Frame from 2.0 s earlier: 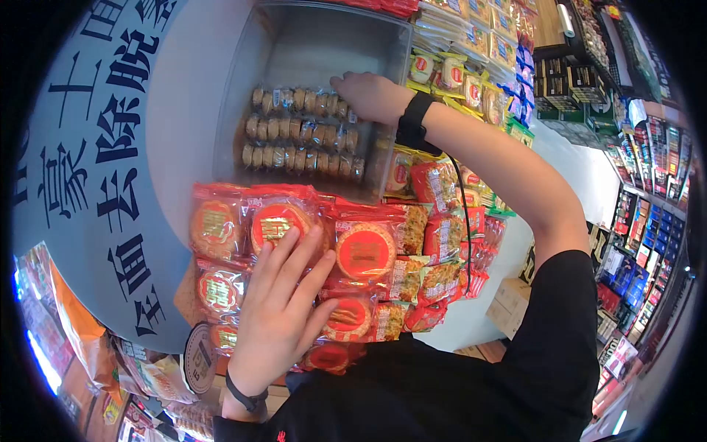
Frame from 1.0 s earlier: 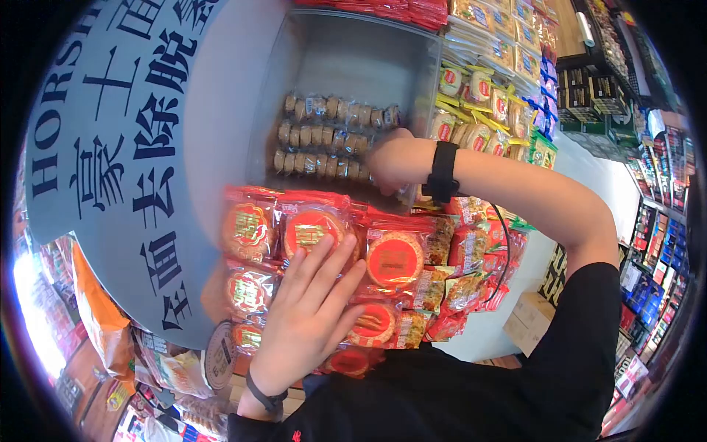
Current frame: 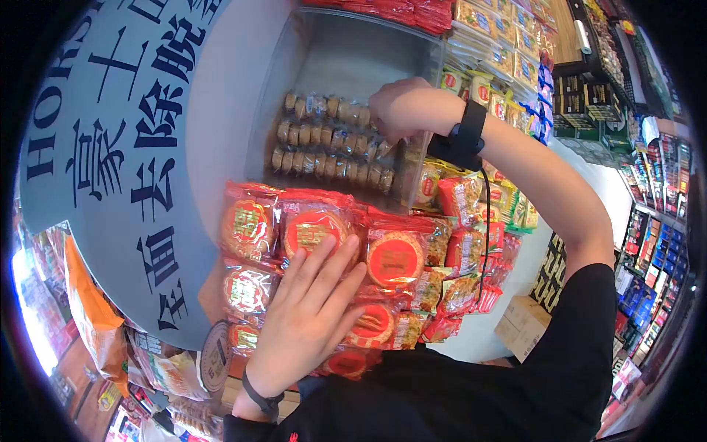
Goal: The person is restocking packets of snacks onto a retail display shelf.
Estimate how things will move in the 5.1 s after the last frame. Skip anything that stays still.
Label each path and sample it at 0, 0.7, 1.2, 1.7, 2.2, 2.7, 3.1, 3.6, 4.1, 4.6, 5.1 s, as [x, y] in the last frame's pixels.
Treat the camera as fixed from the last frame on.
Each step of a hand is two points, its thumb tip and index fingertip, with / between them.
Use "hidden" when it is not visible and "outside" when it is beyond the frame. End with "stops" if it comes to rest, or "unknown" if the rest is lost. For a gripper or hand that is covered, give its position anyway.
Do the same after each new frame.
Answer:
small round cookie in clear wrapper: [381, 124] [380, 133] [379, 127] [379, 121] [382, 121] [387, 125] [382, 123] [376, 120] [376, 120] [410, 169] hidden
right hand: [395, 149]/[397, 135] [393, 155]/[393, 141] [393, 178]/[379, 156] [400, 158]/[395, 141] [397, 128]/[394, 121] [399, 133]/[392, 113] [380, 130]/[386, 130] [369, 129]/[351, 104] [389, 132]/[372, 107] [438, 156]/[434, 105] outside/[527, 438]

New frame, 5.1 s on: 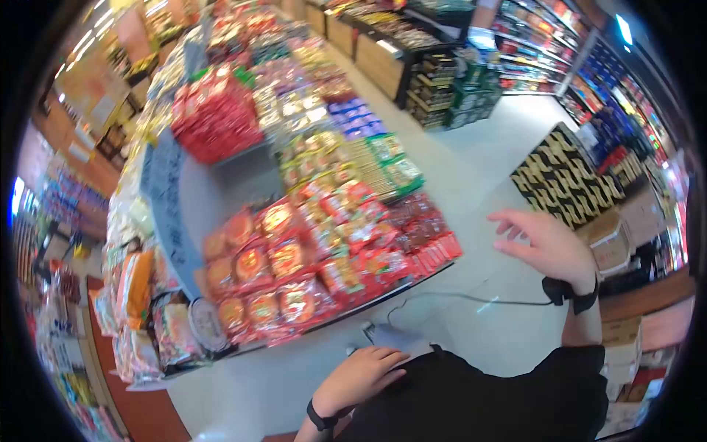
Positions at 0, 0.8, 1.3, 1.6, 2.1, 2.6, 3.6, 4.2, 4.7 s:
small round cookie in clear wrapper: hidden hidden hidden hidden hidden hidden [481, 58] [501, 74] [501, 86]
left hand: [405, 374]/[409, 355] [558, 255]/[552, 250] [554, 170]/[548, 167] [551, 136]/[546, 129] [533, 93]/[526, 84] [503, 68]/[500, 67] [483, 60]/[479, 62] [502, 74]/[500, 78] [500, 84]/[500, 89]
right hand: [499, 245]/[496, 221] [567, 272]/[564, 267] [565, 183]/[561, 180] [555, 147]/[551, 143] [538, 96]/[534, 93] [514, 67]/[510, 66] [486, 59]/[481, 57] [503, 73]/[498, 72] [501, 82]/[497, 85]

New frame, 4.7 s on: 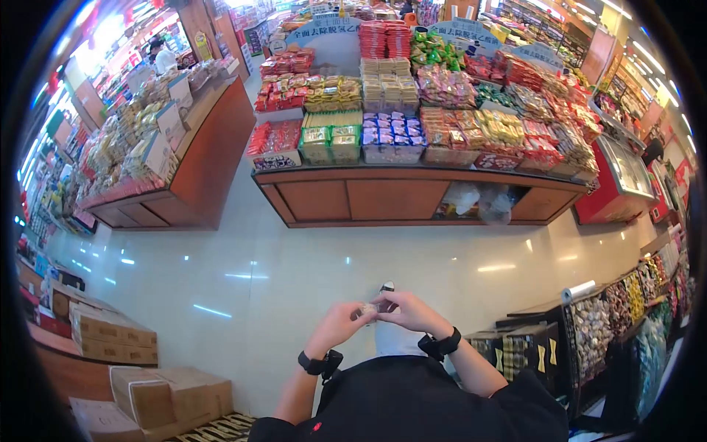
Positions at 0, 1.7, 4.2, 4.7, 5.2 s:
small round cookie in clear wrapper: [371, 309] hidden hidden [352, 74] [342, 73]
left hand: [376, 311]/[370, 312] [313, 112]/[314, 115] [313, 129]/[312, 129] [311, 115]/[311, 121] [306, 115]/[307, 121]
right hand: [379, 312]/[377, 300] [338, 86]/[338, 86] [335, 75]/[339, 79] [347, 73]/[352, 77] [339, 77]/[341, 79]

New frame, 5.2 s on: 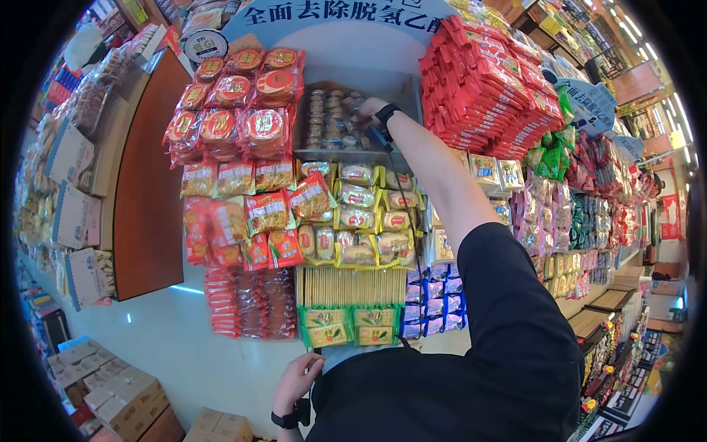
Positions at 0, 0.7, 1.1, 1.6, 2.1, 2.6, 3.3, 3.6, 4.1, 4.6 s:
right hand: [351, 116]/[353, 121] [352, 110]/[350, 115] [363, 113]/[363, 108] [355, 108]/[348, 96] [355, 116]/[364, 91] [357, 112]/[359, 113] [351, 128]/[357, 129] [344, 131]/[350, 130] [355, 138]/[361, 138] [343, 133]/[351, 134]

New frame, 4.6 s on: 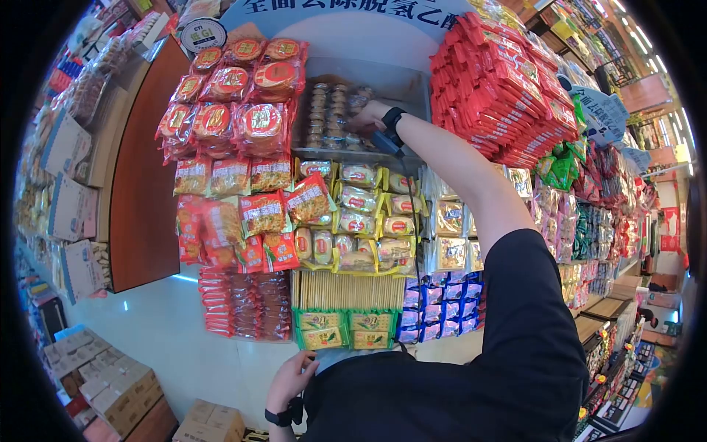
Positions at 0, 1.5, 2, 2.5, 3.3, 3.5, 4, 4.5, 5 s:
right hand: [346, 130]/[354, 131] [359, 144]/[358, 132] [364, 149]/[358, 138] [365, 152]/[355, 141] [364, 136]/[361, 126] [381, 139]/[382, 125] [384, 152]/[386, 143] [371, 129]/[371, 123] [362, 129]/[357, 120]

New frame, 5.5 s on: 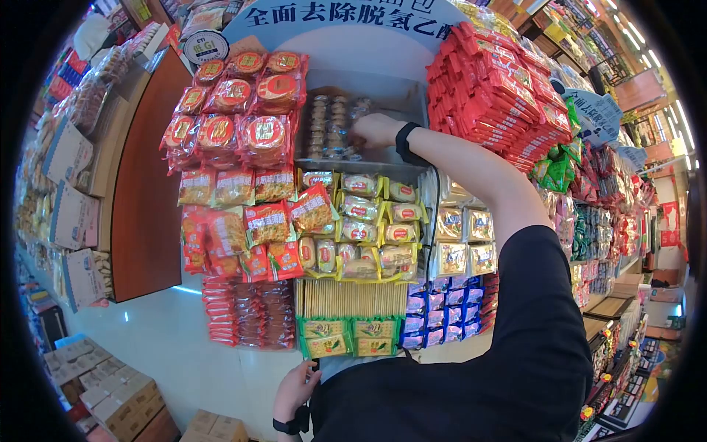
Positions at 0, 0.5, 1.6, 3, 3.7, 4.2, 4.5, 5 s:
left hand: [321, 374]/[314, 366] [320, 376]/[315, 367] [322, 375]/[315, 366] [321, 375]/[315, 367] [315, 372]/[310, 365] [314, 373]/[308, 366] [313, 377]/[307, 369] [314, 395]/[304, 387]
right hand: [364, 146]/[358, 141] [364, 144]/[361, 131] [353, 156]/[350, 144] [369, 135]/[368, 142] [360, 111]/[356, 112] [360, 113]/[361, 118] [351, 128]/[354, 129] [371, 102]/[374, 103]

